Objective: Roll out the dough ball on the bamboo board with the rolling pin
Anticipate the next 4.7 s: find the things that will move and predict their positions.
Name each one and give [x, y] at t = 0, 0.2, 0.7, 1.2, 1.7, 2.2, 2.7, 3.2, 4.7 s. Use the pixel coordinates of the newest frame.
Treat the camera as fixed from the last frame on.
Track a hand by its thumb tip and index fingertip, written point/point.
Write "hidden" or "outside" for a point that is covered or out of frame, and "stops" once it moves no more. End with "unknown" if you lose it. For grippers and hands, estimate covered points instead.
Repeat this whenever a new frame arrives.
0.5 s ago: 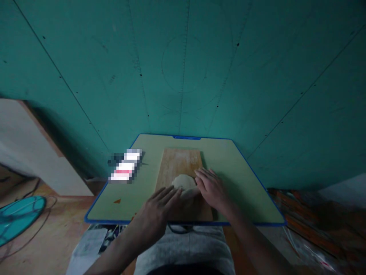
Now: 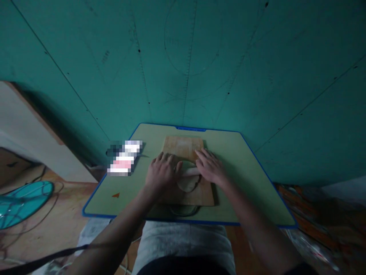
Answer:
wooden rolling pin: [184, 173] [183, 166] [183, 164] [185, 177] [188, 186] [187, 170] [190, 185] [185, 179] [174, 183]
left hand: [181, 162]/[175, 161] [178, 156]/[175, 156] [173, 160]/[175, 158] [176, 172]/[179, 169] [178, 179]/[179, 170] [176, 153]/[174, 154] [182, 187]/[182, 179] [183, 183]/[180, 171] [165, 202]/[171, 183]
right hand: [196, 161]/[195, 151] [191, 152]/[191, 146] [191, 151]/[190, 147] [197, 161]/[196, 153] [202, 179]/[199, 165] [198, 153]/[196, 147] [204, 177]/[200, 169] [192, 161]/[192, 152] [165, 160]/[162, 152]

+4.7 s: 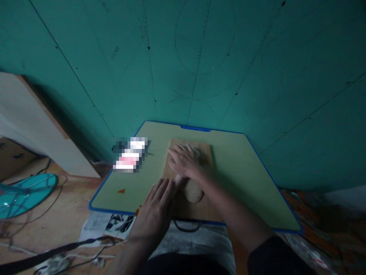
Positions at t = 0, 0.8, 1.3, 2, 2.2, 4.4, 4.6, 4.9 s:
wooden rolling pin: [179, 182] [190, 189] [190, 168] [188, 173] [188, 173] [189, 168] stops
left hand: [170, 200]/[177, 182] [182, 197]/[182, 180] [187, 156]/[183, 154] [147, 138]/[180, 149] [147, 140]/[183, 146] unknown
right hand: [170, 158]/[168, 151] [202, 198]/[199, 180] [195, 158]/[198, 146] [196, 177]/[196, 165] [196, 177]/[196, 165] [194, 177]/[191, 170] [195, 176]/[191, 168] [196, 176]/[192, 166]

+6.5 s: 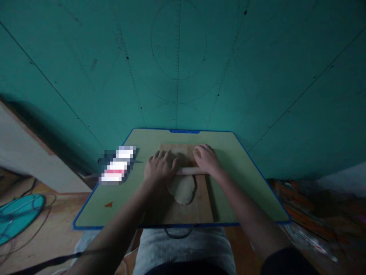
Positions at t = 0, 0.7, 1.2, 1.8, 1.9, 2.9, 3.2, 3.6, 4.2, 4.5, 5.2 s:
wooden rolling pin: [183, 171] [188, 189] [183, 189] [165, 189] [165, 188] [187, 200] [171, 204] [163, 193] [176, 197] [183, 192] [181, 167]
left hand: [176, 159]/[171, 155] [172, 211]/[177, 191] [177, 225]/[192, 207] [157, 225]/[162, 200] [156, 225]/[161, 200] [178, 237]/[192, 227] [158, 236]/[164, 216] [148, 222]/[150, 207] [153, 209]/[160, 194] [168, 197]/[174, 185] [170, 151]/[169, 153]
right hand: [194, 151]/[193, 152] [201, 181]/[198, 173] [176, 164]/[175, 154] [152, 158]/[153, 157] [153, 159]/[153, 157] [186, 176]/[184, 162] [166, 172]/[165, 162] [155, 164]/[154, 161] [198, 202]/[189, 188] [200, 195]/[195, 180] [190, 152]/[193, 148]

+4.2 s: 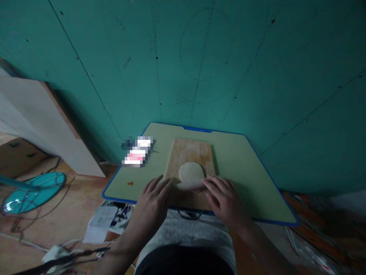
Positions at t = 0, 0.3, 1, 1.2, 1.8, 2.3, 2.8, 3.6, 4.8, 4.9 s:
wooden rolling pin: [189, 186] [195, 183] [192, 162] [193, 166] [197, 188] [194, 182] [194, 175] [207, 186] [201, 187] [205, 187]
left hand: [168, 192]/[175, 181] [181, 185]/[186, 176] [184, 145]/[183, 147] [187, 151]/[183, 150] [181, 197]/[185, 181] [185, 189]/[181, 171] [194, 197]/[197, 174] [220, 229]/[222, 204] [219, 228]/[226, 212] [227, 230]/[229, 218]
right hand: [208, 193]/[201, 180] [211, 187]/[206, 174] [203, 149]/[204, 146] [204, 159]/[204, 154] [214, 205]/[213, 183] [208, 185]/[206, 170] [193, 155]/[194, 150] [215, 175]/[210, 162] [194, 165]/[188, 155] [200, 164]/[194, 153]

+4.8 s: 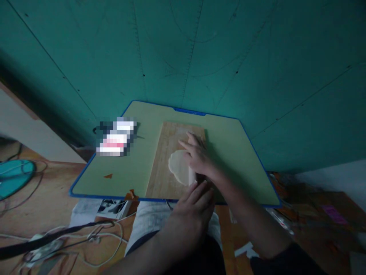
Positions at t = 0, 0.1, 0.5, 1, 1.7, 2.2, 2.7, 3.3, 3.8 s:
wooden rolling pin: [192, 176] [196, 175] [190, 174] [181, 177] [195, 175] [170, 180] [190, 174] [176, 184] [165, 180]
left hand: [209, 215]/[217, 200] [217, 217]/[219, 205] [208, 214]/[212, 195] [188, 216]/[200, 196] [214, 213]/[215, 205] [167, 221]/[181, 202] [207, 216]/[209, 211] [176, 226]/[187, 211] [163, 225]/[171, 204]
right hand: [185, 152]/[178, 141] [191, 151]/[184, 138] [182, 151]/[178, 139] [166, 154]/[162, 145] [187, 153]/[182, 139] [144, 155]/[143, 148] [180, 158]/[169, 151] [151, 161]/[144, 152] [136, 160]/[139, 159]

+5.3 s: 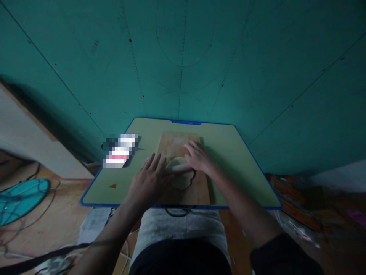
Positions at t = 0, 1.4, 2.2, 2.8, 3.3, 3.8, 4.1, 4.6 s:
wooden rolling pin: [177, 169] [178, 168] [180, 166] [209, 160] [204, 166] [202, 167] stops
left hand: [169, 177]/[168, 161] [168, 163]/[166, 154] [170, 167]/[170, 158] [153, 164]/[165, 160] [156, 164]/[164, 159] [164, 165]/[169, 175] [170, 167]/[174, 179] [163, 164]/[166, 176]
right hand: [188, 154]/[184, 148] [186, 168]/[183, 155] [187, 165]/[186, 156] [208, 166]/[199, 163] [202, 170]/[194, 166] [200, 172]/[192, 171] [199, 172]/[192, 173] [198, 174]/[192, 176]

